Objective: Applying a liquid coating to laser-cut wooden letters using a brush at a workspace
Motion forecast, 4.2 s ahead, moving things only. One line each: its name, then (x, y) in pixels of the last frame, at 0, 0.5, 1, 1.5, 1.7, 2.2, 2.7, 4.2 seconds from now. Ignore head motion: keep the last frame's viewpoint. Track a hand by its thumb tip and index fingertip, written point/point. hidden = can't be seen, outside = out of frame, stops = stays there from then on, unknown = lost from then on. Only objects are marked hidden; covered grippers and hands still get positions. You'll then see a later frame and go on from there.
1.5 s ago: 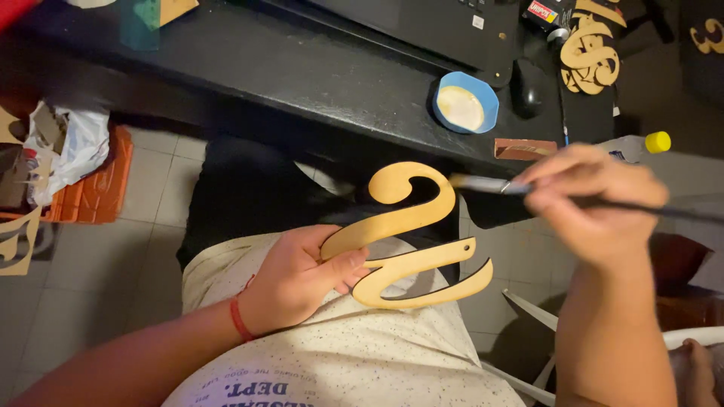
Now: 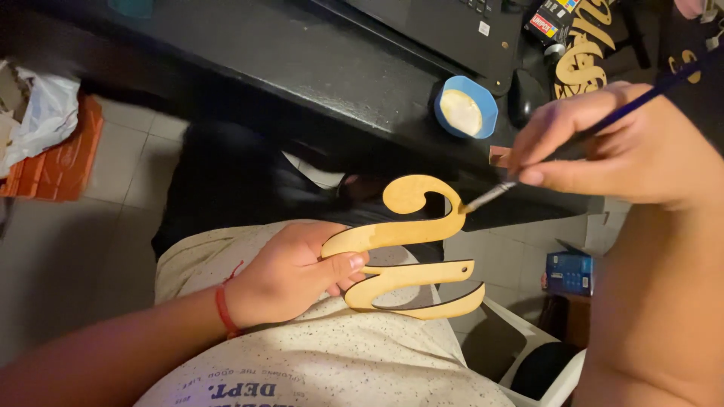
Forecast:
black-handled paintbrush: (590, 132) (572, 130) (564, 94) (566, 115) (558, 108) (532, 160) (531, 193) (480, 301)
right hand: (523, 183)/(527, 173) (514, 181)/(513, 168) (502, 134)/(514, 124) (509, 147)/(520, 134) (501, 140)/(517, 126) (494, 175)/(505, 165) (501, 194)/(515, 201) (443, 264)/(464, 277)

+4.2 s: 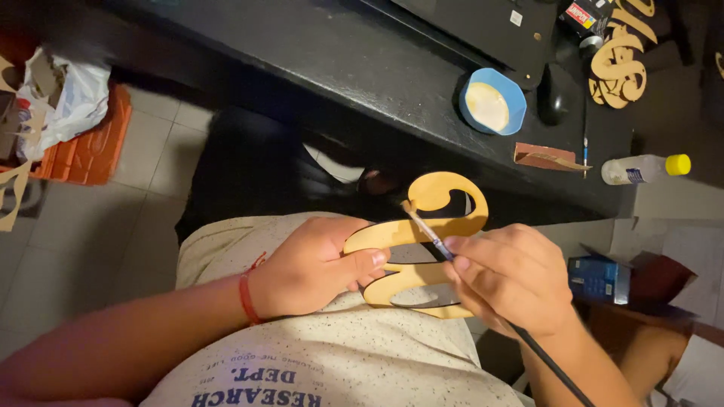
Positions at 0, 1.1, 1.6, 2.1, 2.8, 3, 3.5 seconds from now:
black-handled paintbrush: (498, 305) (517, 290) (519, 284) (600, 285) (617, 230) (604, 246) (584, 309)
left hand: (384, 254)/(374, 272) (383, 256)/(382, 268) (383, 254)/(382, 265) (379, 250)/(382, 253) (373, 254)/(375, 259) (376, 252)/(374, 260) (382, 250)/(384, 255)
right hand: (461, 264)/(482, 279) (473, 235)/(484, 248) (470, 230)/(485, 258) (555, 241)/(567, 243) (569, 225)/(566, 222) (549, 241)/(546, 238) (545, 287)/(547, 278)

